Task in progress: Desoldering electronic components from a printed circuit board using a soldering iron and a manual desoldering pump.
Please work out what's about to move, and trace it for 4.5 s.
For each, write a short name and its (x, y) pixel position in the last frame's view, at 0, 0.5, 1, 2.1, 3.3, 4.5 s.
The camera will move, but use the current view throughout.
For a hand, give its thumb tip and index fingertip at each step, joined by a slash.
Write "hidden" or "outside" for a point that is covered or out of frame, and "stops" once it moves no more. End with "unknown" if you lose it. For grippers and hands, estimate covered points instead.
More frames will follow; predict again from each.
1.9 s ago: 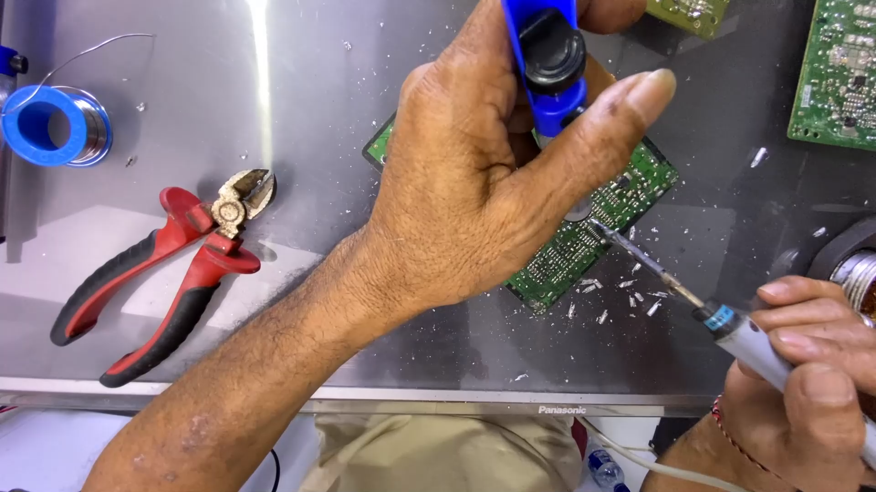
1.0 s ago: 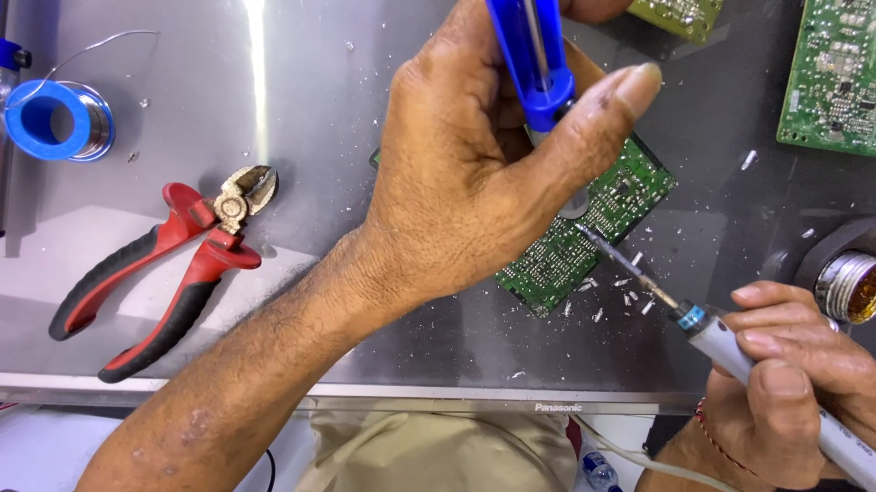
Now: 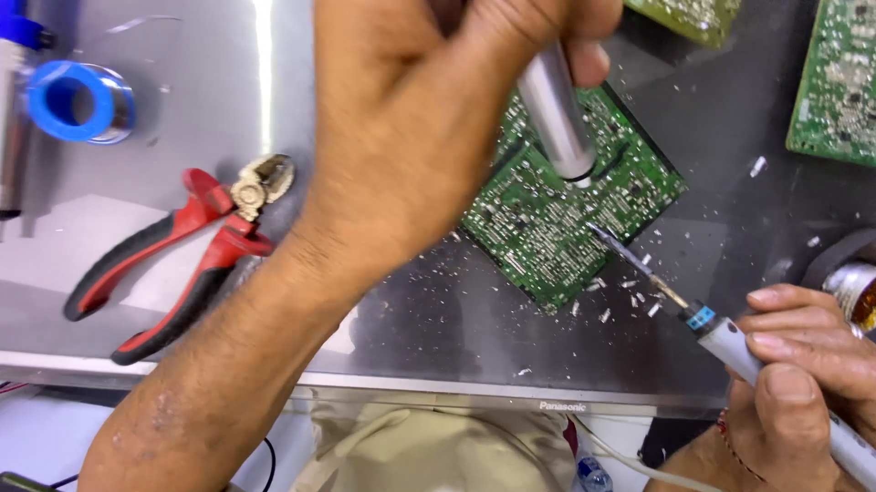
blue and silver desoldering pump: (537, 61) (392, 35) (465, 50) (616, 114) (548, 75) (579, 101)
gray-handled soldering iron: (731, 347) (730, 339) (730, 342) (730, 343) (753, 354) (735, 335)
left hand: outside/(599, 29) outside (539, 6)/outside (697, 133)/(658, 5) outside/(581, 40) (606, 7)/(610, 40)
right hand: (783, 373)/(764, 353) (789, 358)/(762, 337) (778, 359)/(764, 339) (779, 365)/(768, 345) (809, 379)/(789, 363) (782, 352)/(774, 335)

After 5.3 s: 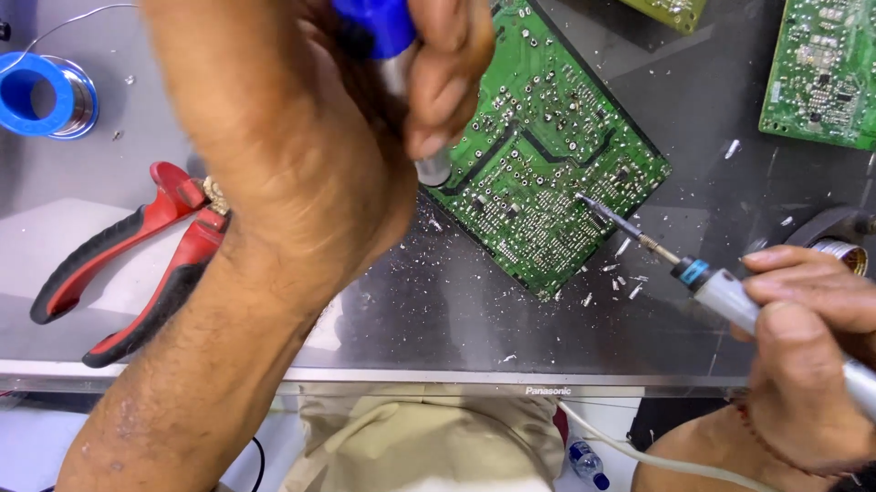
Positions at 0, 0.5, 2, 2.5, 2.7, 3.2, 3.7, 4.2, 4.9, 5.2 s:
blue and silver desoldering pump: (387, 48) (470, 95) (457, 143) (484, 158) (463, 153) (334, 79) (364, 93) (414, 106) (390, 93) (385, 107)
gray-handled soldering iron: (728, 297) (735, 278) (684, 297) (697, 303) (702, 306) (716, 310) (701, 304) (686, 302) stops
left hand: outside/(477, 10) (491, 15)/(529, 32) (538, 128)/(471, 31) (559, 154)/(492, 61) (530, 142)/(476, 78) (247, 11)/outside (415, 52)/outside (484, 87)/(399, 11) (441, 79)/outside (349, 12)/outside
right hand: (779, 307)/(776, 307) (786, 296)/(773, 277) (737, 304)/(734, 290) (750, 318)/(741, 301) (759, 319)/(747, 302) (771, 337)/(748, 312) (745, 321)/(738, 309) (729, 319)/(724, 304) (730, 316)/(725, 301) (730, 308)/(728, 294)

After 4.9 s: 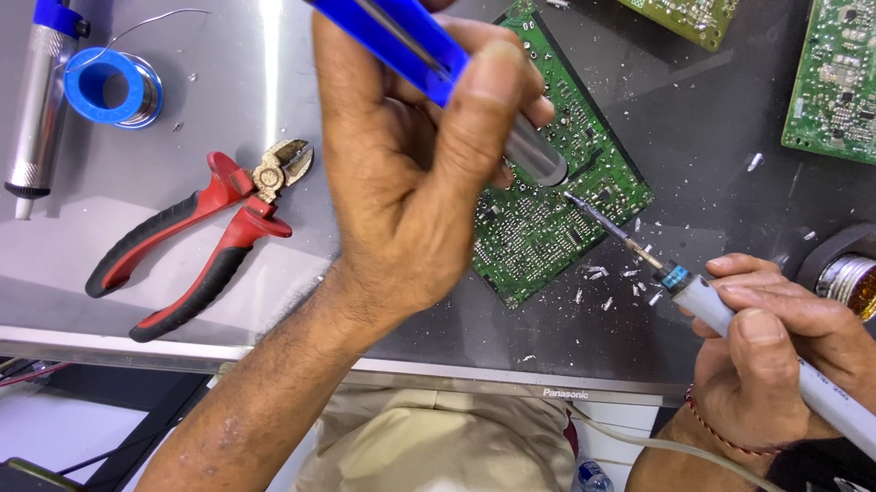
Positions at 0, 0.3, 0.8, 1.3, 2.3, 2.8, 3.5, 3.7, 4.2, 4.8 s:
blue and silver desoldering pump: (446, 82) (441, 94) (371, 145) (464, 29) (543, 54) (550, 64) (557, 72) (562, 76) (548, 69) (555, 75)
left hand: (493, 70)/outside (420, 8)/outside (449, 111)/(456, 67) outside (614, 49)/outside (626, 57)/outside (631, 71)/outside (633, 82)/outside (619, 58)/outside (631, 72)/outside

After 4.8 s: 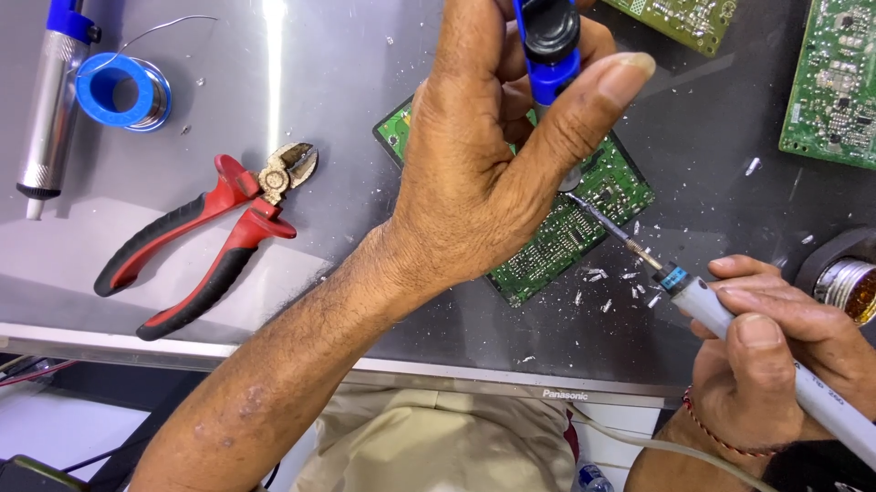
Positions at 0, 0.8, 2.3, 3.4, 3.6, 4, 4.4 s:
blue and silver desoldering pump: (554, 82) (520, 55) (483, 46) (475, 19) (475, 18) (470, 12) (489, 25)
gray-handled soldering iron: (705, 305) (753, 330) (678, 306) (678, 299) (684, 299) (724, 293) (742, 238)
left hand: (627, 80)/outside (580, 43)/outside (550, 13)/(505, 5) outside outside outside outside
right hand: (747, 321)/(743, 305) (807, 361)/(784, 336) (722, 323)/(717, 308) (720, 309)/(717, 306) (726, 311)/(722, 304) (771, 310)/(761, 296) (780, 244)/(780, 227)

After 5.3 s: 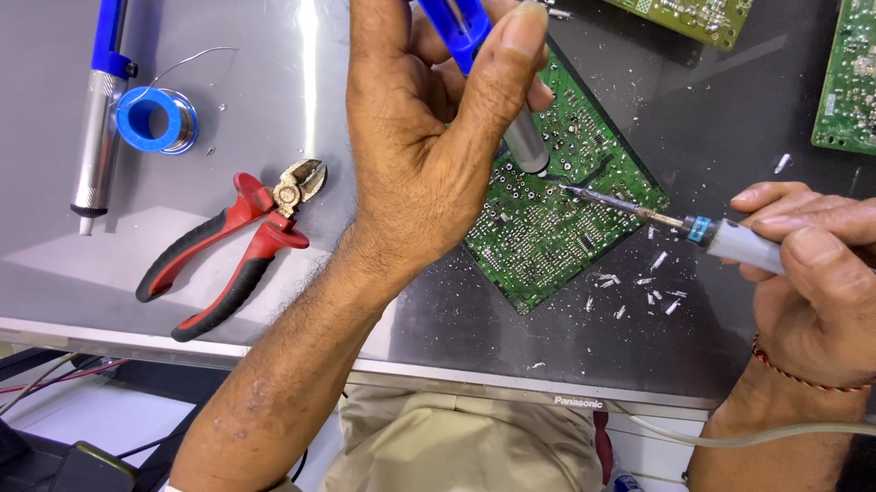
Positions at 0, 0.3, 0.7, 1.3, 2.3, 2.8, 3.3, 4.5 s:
blue and silver desoldering pump: (475, 57) (472, 59) (471, 60) (470, 58) (472, 58) (470, 56) (475, 57) outside
gray-handled soldering iron: (742, 245) (745, 245) (743, 247) (745, 247) (756, 242) (753, 243) (773, 238) (857, 127)
left hand: (522, 33)/outside (522, 34)/outside (521, 31)/outside (520, 31)/outside (521, 30)/outside (521, 31)/outside (528, 29)/outside outside
right hand: (800, 244)/(771, 236) (802, 246)/(774, 236) (801, 245)/(773, 238) (802, 246)/(772, 238) (819, 244)/(791, 239) (815, 245)/(789, 238) (836, 243)/(811, 238) outside

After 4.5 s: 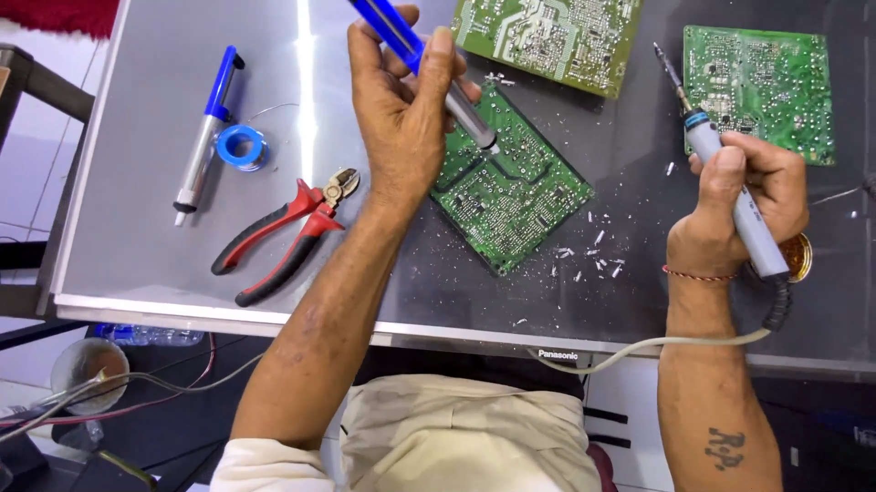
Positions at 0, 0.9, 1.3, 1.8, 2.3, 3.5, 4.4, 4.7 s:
blue and silver desoldering pump: (424, 68) (454, 94) (434, 116) (450, 121) (442, 132) (471, 221) (442, 193) (448, 180)
gray-handled soldering iron: (709, 150) (723, 191) (732, 210) (758, 146) (721, 141) (852, 67) (751, 101) (744, 106)
green circuit board with black stripe: (495, 175) (495, 175) (495, 175) (519, 201) (533, 190) (624, 170) (581, 98) (596, 114)
left hand: (441, 43)/(419, 25) (468, 63)/(455, 41) (491, 55)/(470, 77) (506, 144)/(475, 129) (489, 156)/(473, 145) (506, 209)/(497, 176) (481, 155)/(450, 149) (499, 157)/(472, 148)
right hand: (731, 155)/(728, 144) (746, 208)/(754, 173) (772, 215)/(755, 189) (821, 157)/(767, 119) (769, 152)/(712, 131) outside/(807, 51) (741, 127)/(742, 92) (694, 144)/(739, 92)

